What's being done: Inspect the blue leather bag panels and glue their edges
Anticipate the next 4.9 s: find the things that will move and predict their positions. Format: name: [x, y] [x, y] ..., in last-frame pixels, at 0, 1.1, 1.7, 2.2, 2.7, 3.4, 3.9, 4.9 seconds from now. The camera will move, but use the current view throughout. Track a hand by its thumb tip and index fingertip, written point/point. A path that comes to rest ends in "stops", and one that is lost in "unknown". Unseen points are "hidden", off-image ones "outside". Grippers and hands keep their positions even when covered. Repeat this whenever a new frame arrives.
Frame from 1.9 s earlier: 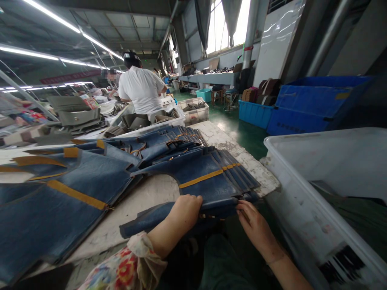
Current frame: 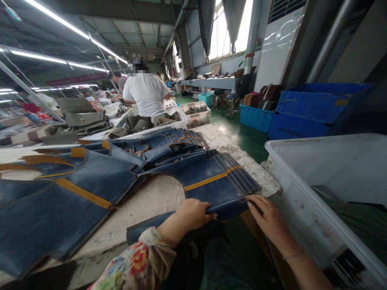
blue leather panel with yellow stripe: [79, 196] [79, 196] [81, 199] [29, 138] [121, 161] [198, 179] [199, 182] [191, 189]
left hand: [215, 216]/[207, 211] [43, 245]/[79, 214] [11, 260]/[44, 233] outside unknown

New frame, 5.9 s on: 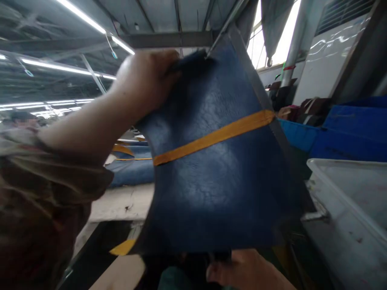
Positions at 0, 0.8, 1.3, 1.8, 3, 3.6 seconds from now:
blue leather panel with yellow stripe: [212, 149] [223, 183] [224, 188] [222, 187] [199, 200] hidden
blue leather panel with yellow stripe: [130, 171] [130, 171] [130, 171] [130, 171] [168, 129] [213, 184]
left hand: [176, 72]/[170, 68] [224, 159]/[227, 159] [223, 168]/[226, 167] [206, 167]/[209, 161] [106, 58]/[96, 63] [213, 150]/[217, 152]
right hand: [211, 254]/[209, 240] [223, 193]/[218, 192] [225, 199]/[216, 208] [231, 195]/[229, 203] [203, 189]/[203, 171] [208, 193]/[202, 199]

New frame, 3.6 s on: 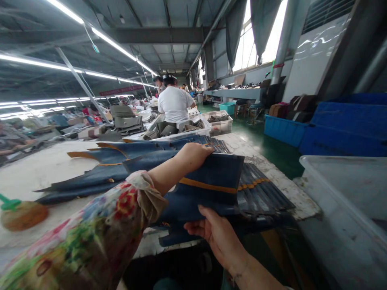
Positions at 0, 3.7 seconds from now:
blue leather panel with yellow stripe: [206, 187] [211, 200]
left hand: [203, 152]/[208, 154] [196, 196]/[199, 191]
right hand: [197, 204]/[192, 210] [208, 223]/[202, 216]

